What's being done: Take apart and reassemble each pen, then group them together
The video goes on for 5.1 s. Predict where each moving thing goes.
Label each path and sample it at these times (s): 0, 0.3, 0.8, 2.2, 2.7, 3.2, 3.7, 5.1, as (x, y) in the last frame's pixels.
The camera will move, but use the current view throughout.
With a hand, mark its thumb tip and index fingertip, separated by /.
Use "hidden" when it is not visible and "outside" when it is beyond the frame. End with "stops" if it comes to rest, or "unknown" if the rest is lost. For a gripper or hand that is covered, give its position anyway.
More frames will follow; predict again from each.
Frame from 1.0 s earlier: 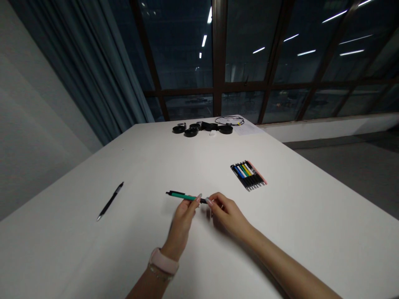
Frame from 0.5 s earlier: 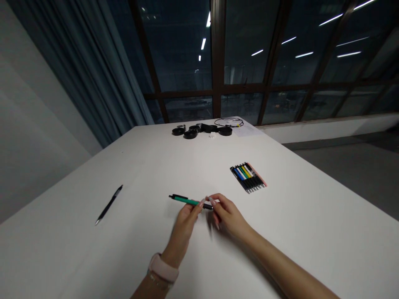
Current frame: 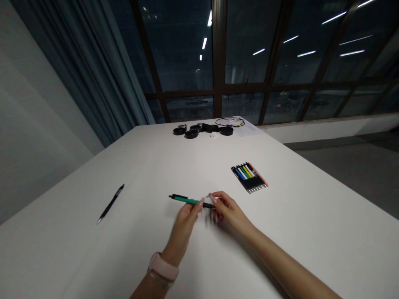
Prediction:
green and black pen barrel: (191, 202) (192, 201) (193, 203) (179, 194) (192, 203) (194, 203) (194, 204) (197, 205)
thin ink refill: hidden hidden hidden (211, 195) (211, 197) (203, 207) stops
left hand: (203, 201)/(202, 206) (203, 201)/(202, 206) (207, 202)/(204, 207) (187, 193)/(186, 201) (197, 205)/(191, 217) (197, 205)/(191, 216) (199, 204)/(192, 216) (183, 201)/(181, 213)
right hand: (212, 198)/(209, 200) (211, 200)/(208, 201) (214, 196)/(208, 202) (221, 196)/(222, 202) (220, 201)/(220, 203) (213, 208)/(212, 211) (213, 208)/(209, 202) (232, 190)/(230, 185)

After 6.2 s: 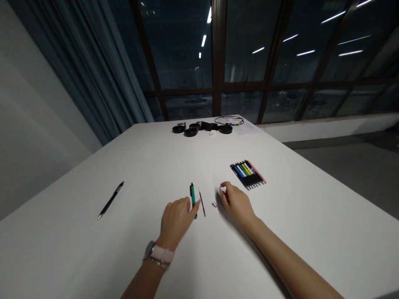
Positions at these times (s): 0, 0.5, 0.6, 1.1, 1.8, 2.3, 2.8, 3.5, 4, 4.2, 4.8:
green and black pen barrel: (193, 200) (191, 200) (188, 196) (174, 188) (168, 187) (169, 187) (183, 198) (191, 201) (190, 201) (189, 201) (180, 198)
thin ink refill: (203, 204) (201, 196) (202, 196) (199, 202) (197, 200) (197, 200) (208, 198) hidden hidden hidden hidden
left hand: (198, 201)/(189, 212) (192, 201)/(189, 212) (192, 196)/(188, 209) (177, 186)/(181, 192) (174, 185)/(178, 189) (177, 186)/(181, 189) (190, 189)/(196, 195) (198, 191)/(200, 203) unknown
right hand: (222, 192)/(221, 188) (203, 211)/(200, 203) (203, 211)/(201, 200) (203, 216)/(195, 205) (210, 211)/(202, 203) (210, 208)/(203, 202) (214, 197)/(211, 192) (216, 189)/(209, 192) (213, 193)/(213, 187) (215, 190)/(212, 188) (211, 201)/(209, 198)

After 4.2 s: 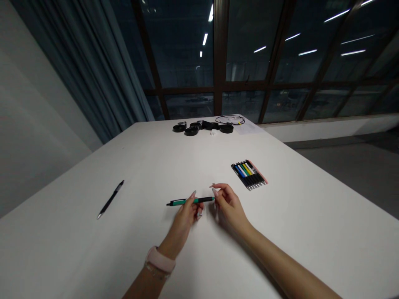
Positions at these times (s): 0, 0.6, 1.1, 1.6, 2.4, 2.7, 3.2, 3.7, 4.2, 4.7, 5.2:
green and black pen barrel: (190, 201) (181, 198) (181, 198) (182, 199) (183, 199) (183, 199) (183, 199) (184, 200) stops
small silver pen tip: hidden hidden hidden hidden hidden hidden (213, 192) (209, 195) (210, 197) (211, 200) (212, 202)
left hand: (197, 191)/(198, 203) (187, 187)/(187, 199) (188, 188)/(188, 199) (190, 188)/(190, 200) (191, 189)/(191, 201) (191, 189)/(192, 202) (190, 189)/(192, 203) (191, 190)/(193, 203) (194, 191)/(195, 204) (196, 193)/(197, 208) (195, 192)/(197, 208)
right hand: (216, 190)/(213, 188) (212, 201)/(209, 197) (216, 189)/(212, 189) (219, 188)/(214, 187) (223, 182)/(220, 189) (218, 187)/(216, 188) (214, 192)/(215, 189) (210, 196)/(210, 193) (210, 196)/(209, 196) (210, 195)/(214, 204) (211, 195)/(213, 211)

